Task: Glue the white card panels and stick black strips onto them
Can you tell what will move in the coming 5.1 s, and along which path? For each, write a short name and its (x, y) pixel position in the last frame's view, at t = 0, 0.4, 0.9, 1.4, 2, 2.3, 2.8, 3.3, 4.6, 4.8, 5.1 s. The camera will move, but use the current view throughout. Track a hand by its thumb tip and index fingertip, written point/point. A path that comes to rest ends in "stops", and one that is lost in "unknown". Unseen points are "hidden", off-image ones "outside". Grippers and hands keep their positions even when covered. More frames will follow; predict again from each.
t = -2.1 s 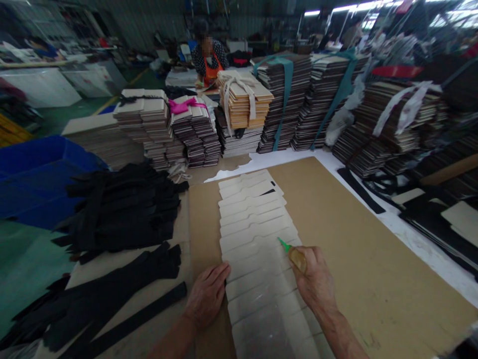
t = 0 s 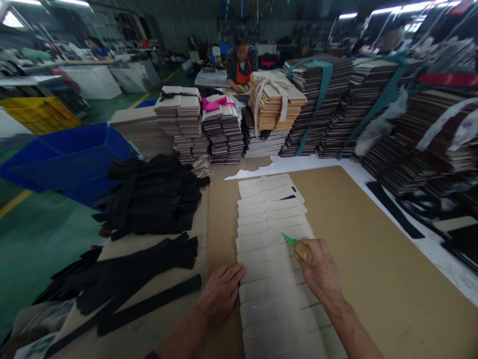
glue bottle with green nozzle: (300, 249) (292, 250) (278, 253) (256, 260) (272, 259) (269, 259) (259, 244) (255, 244) (283, 237) stops
left hand: (234, 284)/(246, 270) (235, 285)/(246, 270) (237, 287)/(246, 271) (239, 289)/(246, 273) (238, 287)/(245, 272) (236, 282)/(245, 270) (235, 252)/(242, 239) stops
right hand: (303, 252)/(302, 246) (292, 255)/(291, 246) (278, 257)/(277, 249) (260, 264)/(256, 254) (270, 262)/(271, 252) (270, 262)/(270, 252) (258, 248)/(259, 238) (260, 247)/(256, 239) (282, 241)/(281, 232) (284, 240)/(283, 232) (285, 240)/(285, 232)

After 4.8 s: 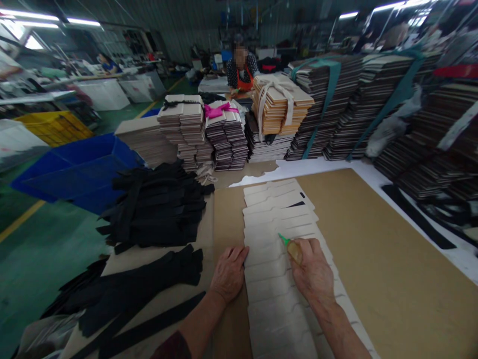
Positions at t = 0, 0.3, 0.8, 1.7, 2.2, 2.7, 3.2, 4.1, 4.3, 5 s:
glue bottle with green nozzle: (294, 249) (294, 249) (318, 244) (321, 245) (324, 245) (313, 247) (306, 247) (315, 232) (317, 233) (303, 232)
right hand: (295, 253)/(294, 244) (297, 253)/(296, 244) (314, 248)/(316, 240) (322, 248)/(322, 241) (322, 249)/(322, 242) (312, 250)/(313, 242) (304, 251)/(309, 242) (314, 234)/(318, 227) (313, 236)/(316, 228) (299, 236)/(303, 227)

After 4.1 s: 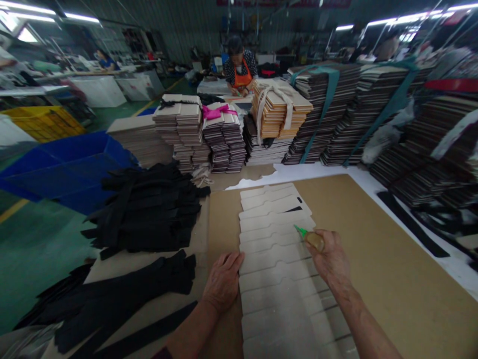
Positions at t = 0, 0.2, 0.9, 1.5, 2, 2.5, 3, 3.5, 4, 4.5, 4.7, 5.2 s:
glue bottle with green nozzle: (313, 239) (315, 240) (300, 240) (285, 242) (261, 252) (263, 252) (280, 249) (284, 240) (259, 234) (267, 231) (267, 234) (276, 231)
left hand: (234, 274)/(245, 257) (233, 273)/(245, 257) (235, 274)/(245, 257) (236, 273)/(246, 257) (238, 274)/(246, 257) (240, 274)/(246, 257) (237, 273)/(245, 256) (229, 260)/(235, 244) (238, 243)/(246, 231) stops
right hand: (311, 242)/(315, 234) (310, 243)/(313, 236) (296, 243)/(301, 234) (281, 247)/(284, 237) (264, 255)/(263, 245) (263, 255)/(264, 245) (277, 250)/(281, 242) (279, 242)/(288, 234) (259, 236)/(261, 227) (267, 235)/(267, 227) (271, 236)/(270, 229) (275, 235)/(274, 227)

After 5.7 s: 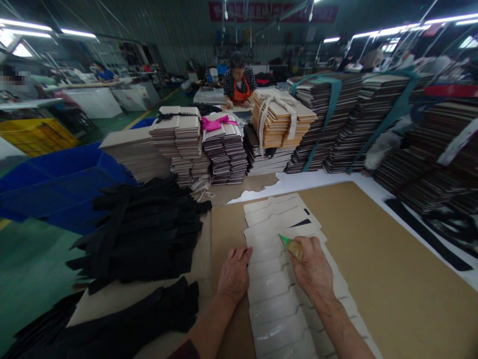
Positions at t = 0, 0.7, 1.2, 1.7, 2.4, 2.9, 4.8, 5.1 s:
glue bottle with green nozzle: (295, 248) (307, 243) (300, 246) (316, 242) (322, 239) (328, 239) hidden (317, 220)
right hand: (294, 251)/(293, 244) (305, 247)/(307, 238) (302, 249)/(301, 241) (314, 245)/(314, 238) (323, 243)/(323, 234) (326, 242)/(327, 235) unknown

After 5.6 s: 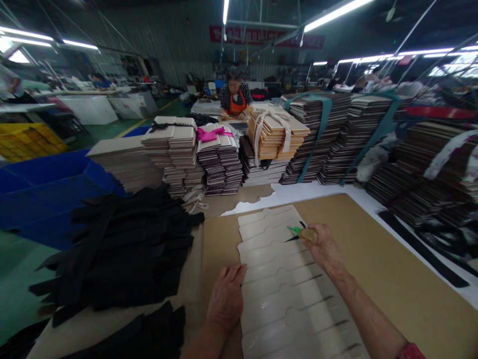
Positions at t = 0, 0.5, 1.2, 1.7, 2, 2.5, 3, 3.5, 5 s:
glue bottle with green nozzle: (306, 234) (298, 239) (280, 247) (258, 261) (282, 249) (281, 252) (264, 236) (258, 239) (279, 230)
left hand: (234, 285)/(245, 267) (235, 285)/(246, 267) (238, 285)/(247, 268) (240, 284)/(248, 268) (239, 285)/(247, 268) (238, 285)/(247, 268) (234, 285)/(244, 266) (237, 252)/(245, 240) (244, 251)/(246, 242)
right hand: (306, 237)/(308, 230) (295, 243)/(296, 234) (277, 253)/(276, 244) (262, 264)/(260, 255) (280, 253)/(281, 244) (278, 258)/(279, 248) (263, 239)/(266, 230) (260, 241)/(259, 234) (279, 234)/(278, 227)

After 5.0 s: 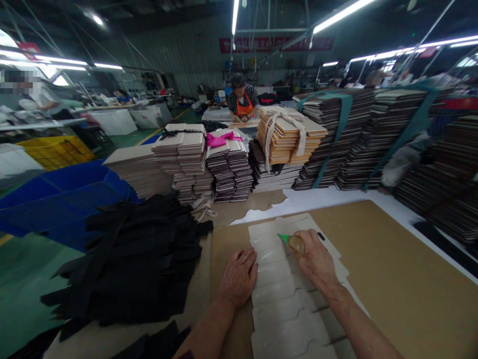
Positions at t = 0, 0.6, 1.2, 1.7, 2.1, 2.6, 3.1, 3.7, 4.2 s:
glue bottle with green nozzle: (295, 242) (308, 234) (324, 229) (328, 223) (324, 225) (320, 226) (300, 234) stops
right hand: (295, 247)/(294, 239) (308, 238)/(309, 229) (321, 233)/(322, 224) (323, 226)/(324, 217) (321, 227)/(322, 218) (315, 230)/(315, 221) (302, 238)/(300, 227) (301, 238)/(300, 227) (294, 239)/(297, 227)

